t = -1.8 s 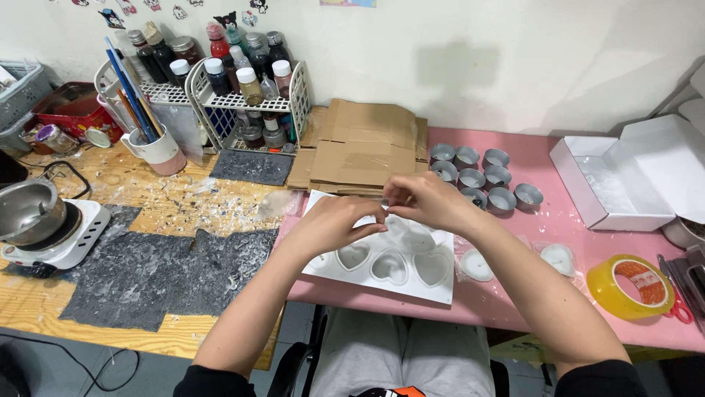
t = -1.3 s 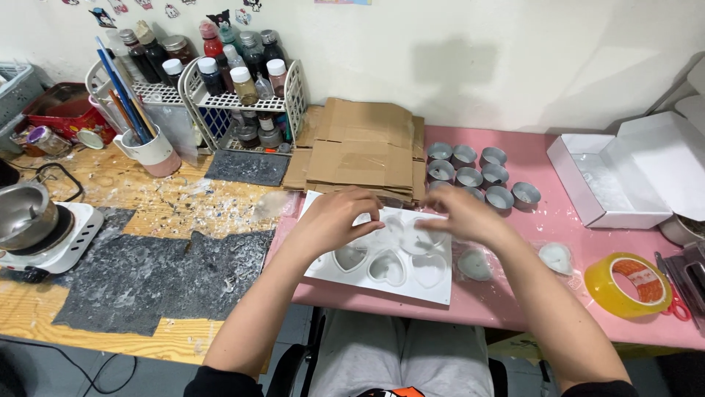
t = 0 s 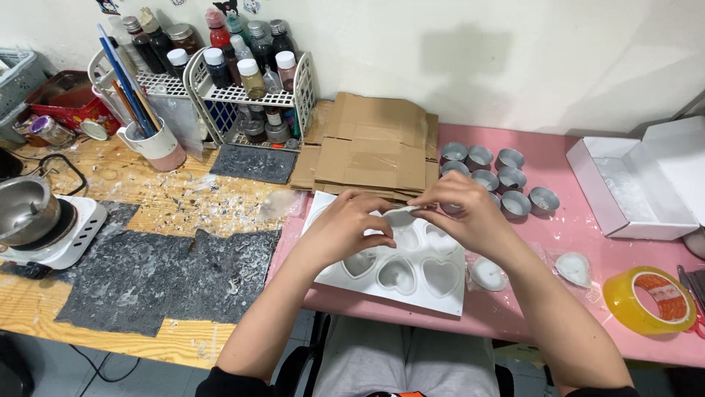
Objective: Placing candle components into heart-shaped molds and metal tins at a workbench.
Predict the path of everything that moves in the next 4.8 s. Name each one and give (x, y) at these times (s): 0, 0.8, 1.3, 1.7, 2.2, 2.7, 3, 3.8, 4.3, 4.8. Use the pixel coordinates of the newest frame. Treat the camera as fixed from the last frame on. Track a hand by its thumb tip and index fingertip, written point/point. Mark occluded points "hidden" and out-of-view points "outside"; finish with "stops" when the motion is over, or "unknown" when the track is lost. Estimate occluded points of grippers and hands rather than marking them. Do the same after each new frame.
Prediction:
white heart candle in clear plastic bag: (404, 228) (402, 234) (403, 231) (402, 231) (401, 230) (397, 232) (394, 231) (396, 221) (394, 217) (396, 214)
left hand: (390, 248)/(386, 238) (392, 258)/(389, 246) (388, 256)/(386, 243) (382, 245)/(382, 236) (381, 242)/(375, 233) (379, 245)/(378, 236) (379, 244)/(379, 235) (387, 205)/(392, 211) (385, 202)/(394, 202) (381, 196)/(395, 198)
right hand: (417, 217)/(412, 204) (412, 228)/(401, 222) (402, 223)/(396, 218) (401, 223)/(397, 218) (407, 222)/(394, 218) (395, 235)/(386, 227) (395, 230)/(391, 226) (399, 216)/(397, 208) (401, 213)/(396, 204) (401, 217)/(393, 200)

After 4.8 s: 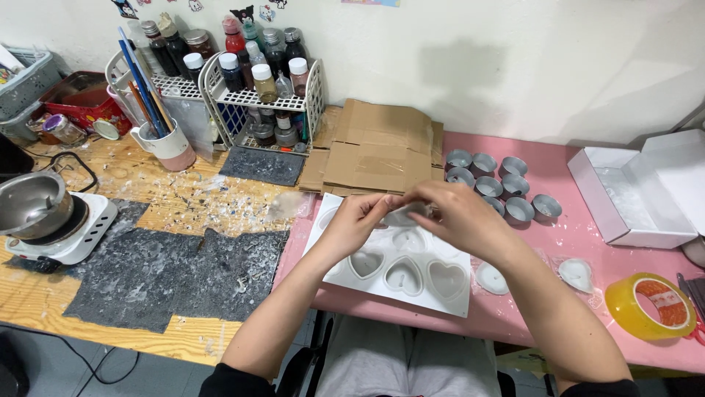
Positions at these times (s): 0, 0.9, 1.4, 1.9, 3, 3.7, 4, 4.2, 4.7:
white heart candle in clear plastic bag: (403, 217) (401, 226) (404, 226) (436, 220) (453, 236) (455, 232) (449, 238) (454, 239) (518, 255)
left hand: (389, 200)/(402, 202) (397, 203)/(404, 201) (395, 196)/(409, 195) (417, 180)/(436, 186) (428, 218)/(440, 216) (439, 221)/(440, 208) (442, 225)/(444, 214) (444, 226)/(444, 218) (469, 242)/(473, 223)
right hand: (409, 219)/(402, 203) (405, 217)/(401, 205) (417, 236)/(402, 213) (453, 217)/(449, 201) (477, 221)/(464, 219) (471, 226)/(474, 208) (461, 229)/(461, 220) (470, 229)/(466, 219) (540, 259)/(541, 242)

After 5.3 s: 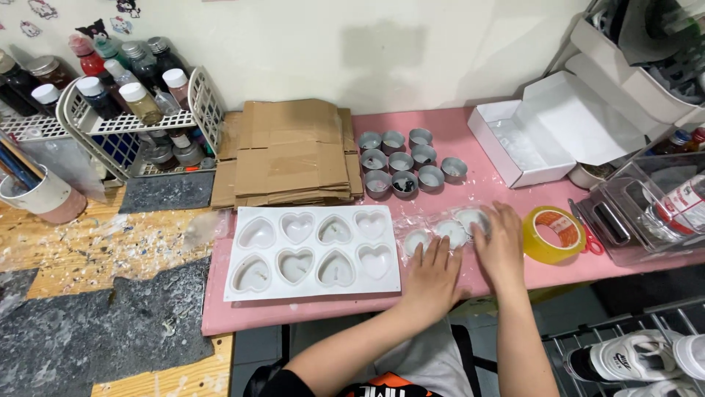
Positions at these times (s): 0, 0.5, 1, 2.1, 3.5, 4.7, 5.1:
empty clear plastic bag: hidden hidden hidden (507, 118) (441, 232) stops
left hand: (462, 289)/(457, 249) (468, 285)/(451, 240) (475, 290)/(460, 244) (476, 294)/(467, 245) (261, 255)/(259, 236) (340, 296)/(321, 265) (328, 286)/(327, 279)
right hand: (474, 226)/(484, 207) (464, 234)/(473, 212) (540, 152)/(551, 138) (521, 138)/(520, 131) (451, 223)/(455, 201) (368, 293)/(350, 301) (356, 278)/(355, 275)

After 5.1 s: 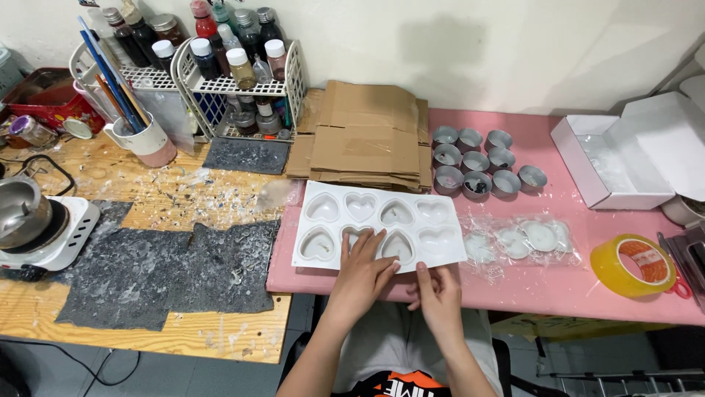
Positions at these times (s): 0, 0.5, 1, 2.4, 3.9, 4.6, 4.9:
left hand: (397, 268)/(395, 262) (401, 263)/(392, 233) (403, 265)/(396, 235) (405, 268)/(400, 233) (393, 257)/(385, 225) (398, 261)/(397, 229) (398, 261)/(390, 232)
right hand: (420, 267)/(417, 265) (423, 268)/(420, 257) (427, 269)/(422, 259) (424, 264)/(420, 245) (416, 251)/(407, 243) (418, 253)/(405, 239) (413, 262)/(406, 264)

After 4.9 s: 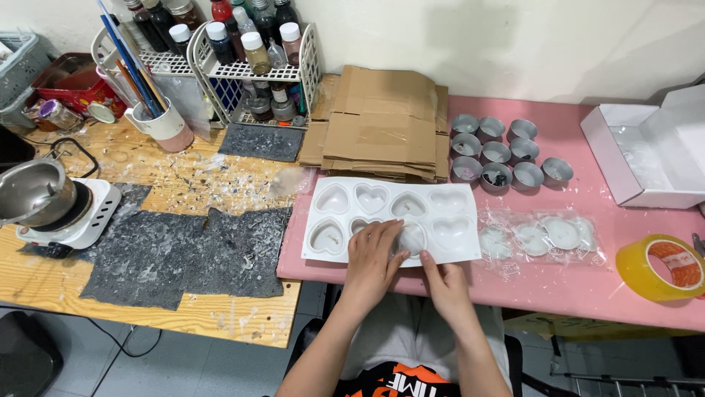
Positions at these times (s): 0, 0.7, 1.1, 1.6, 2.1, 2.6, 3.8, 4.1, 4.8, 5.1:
left hand: (408, 255)/(401, 226) (410, 265)/(397, 227) (404, 269)/(400, 246) (408, 268)/(397, 247) (400, 267)/(400, 259) (398, 271)/(402, 262) (421, 252)/(419, 233) (417, 249)/(414, 235) (413, 243)/(412, 235) (415, 251)/(416, 237)
right hand: (424, 256)/(417, 258) (434, 258)/(422, 254) (430, 261)/(427, 251) (434, 259)/(430, 247) (434, 260)/(429, 248) (434, 259)/(430, 248) (425, 262)/(437, 242) (423, 262)/(433, 247) (423, 262)/(433, 248) (439, 274)/(437, 256)

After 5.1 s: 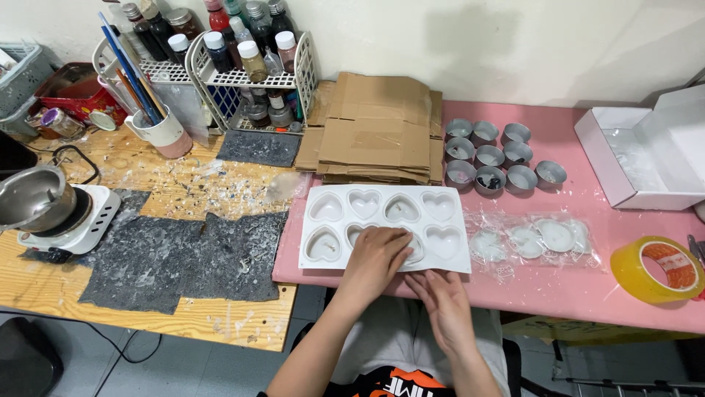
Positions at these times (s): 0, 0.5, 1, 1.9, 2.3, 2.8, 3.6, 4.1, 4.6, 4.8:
left hand: (408, 252)/(408, 238) (417, 282)/(412, 251) (415, 282)/(411, 250) (361, 249)/(353, 221) (316, 242)/(305, 237) (308, 227)/(312, 230) (314, 227)/(317, 224) (320, 246)/(306, 224) (316, 241)/(315, 233) (315, 241)/(315, 232)
right hand: (432, 274)/(431, 257) (455, 263)/(443, 260) (459, 261)/(452, 262) (459, 266)/(460, 284) (383, 254)/(377, 238) (329, 221)/(329, 208) (337, 221)/(329, 214) (341, 226)/(331, 214) (330, 236)/(325, 214) (328, 242)/(326, 214)

